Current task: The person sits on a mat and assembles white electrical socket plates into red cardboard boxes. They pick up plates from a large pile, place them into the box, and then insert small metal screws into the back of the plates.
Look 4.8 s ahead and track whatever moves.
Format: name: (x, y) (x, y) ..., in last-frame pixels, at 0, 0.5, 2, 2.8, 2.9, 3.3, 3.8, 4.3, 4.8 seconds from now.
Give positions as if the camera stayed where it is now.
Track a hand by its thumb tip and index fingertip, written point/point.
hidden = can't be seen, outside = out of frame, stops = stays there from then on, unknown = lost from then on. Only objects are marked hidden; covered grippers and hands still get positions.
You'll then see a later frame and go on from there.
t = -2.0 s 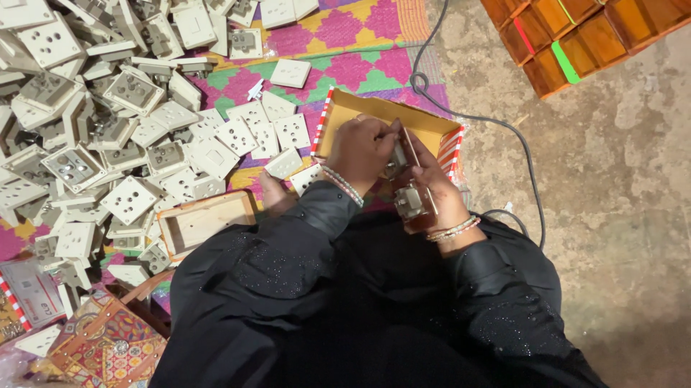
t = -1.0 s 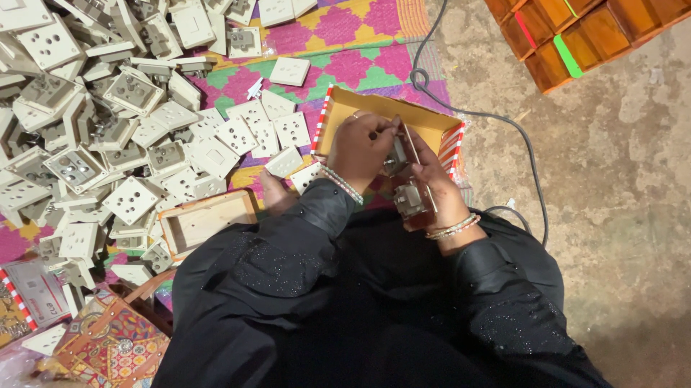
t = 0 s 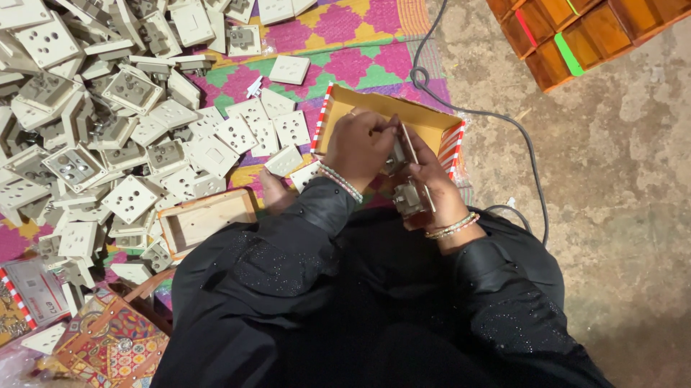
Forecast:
red-brown switchboard panel with two white socket modules: (410, 177) (411, 177) (426, 159) (433, 156) (429, 157) (421, 164) (413, 164) (415, 162) (421, 164)
left hand: (393, 128)/(387, 127) (386, 135)/(393, 134) (333, 122)/(332, 122) (353, 121)/(350, 123) (357, 129)/(355, 130) (372, 139)/(367, 137) (378, 139)/(375, 138) (378, 136)/(373, 136) (381, 142)/(379, 133)
right hand: (413, 168)/(398, 127) (412, 165)/(402, 127) (443, 147)/(434, 113) (461, 148)/(435, 117) (460, 149)/(426, 125) (455, 155)/(413, 134) (446, 154)/(403, 134) (447, 154)/(405, 134) (455, 156)/(415, 129)

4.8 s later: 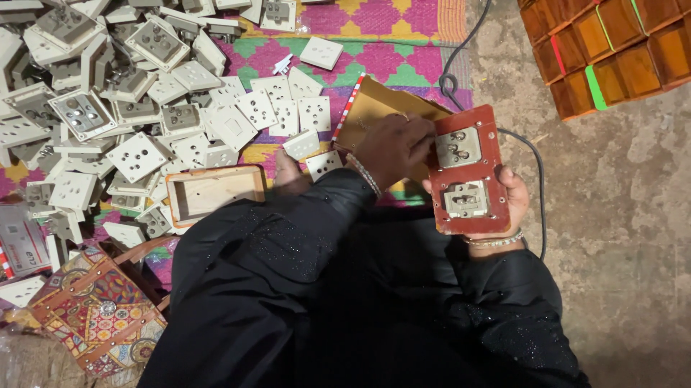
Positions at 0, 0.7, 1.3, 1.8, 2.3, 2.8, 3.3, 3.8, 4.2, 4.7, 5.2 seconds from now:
red-brown switchboard panel with two white socket modules: (468, 171) (470, 173) (468, 173) (468, 174) (469, 177) (468, 176) (469, 177) (469, 177) (468, 177) (464, 180) (442, 190)
left hand: (430, 140)/(429, 131) (423, 143)/(431, 130) (421, 142)/(427, 125) (425, 139)/(427, 122) (424, 142)/(428, 124) (429, 146)/(428, 136) (424, 144)/(433, 134) (424, 147)/(429, 136) (427, 146)/(429, 135) (432, 135)/(421, 126) (422, 141)/(419, 143)
right hand: (508, 170)/(467, 135) (512, 170)/(470, 135) (510, 171)/(468, 138) (510, 172)/(466, 137) (510, 175)/(468, 140) (510, 175)/(469, 141) (510, 177)/(466, 142) (508, 177)/(465, 143) (509, 177)/(465, 142) (499, 181)/(461, 142) (438, 204)/(444, 143)

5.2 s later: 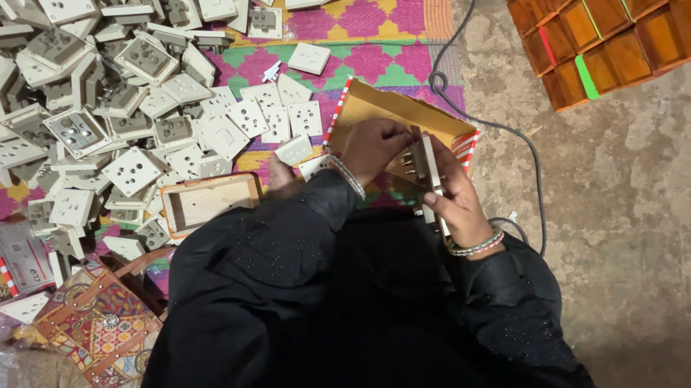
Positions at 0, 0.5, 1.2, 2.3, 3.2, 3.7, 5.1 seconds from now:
right hand: (426, 199)/(428, 138) (419, 204)/(424, 139) (421, 202)/(424, 139) (422, 207)/(420, 143) (424, 205)/(412, 160) (425, 203)/(416, 147) (440, 200)/(438, 136)

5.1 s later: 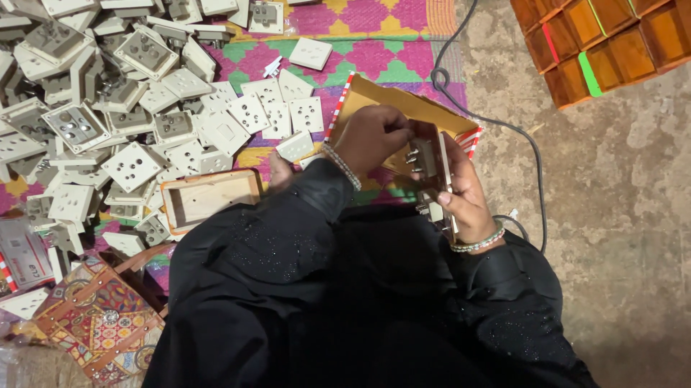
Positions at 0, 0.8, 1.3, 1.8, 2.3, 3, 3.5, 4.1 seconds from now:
right hand: (442, 195)/(440, 130) (439, 198)/(438, 135) (461, 191)/(449, 127) (464, 187)/(451, 126) (464, 186)/(453, 122) (471, 177)/(458, 119) (472, 182)/(461, 120) (453, 194)/(445, 128)

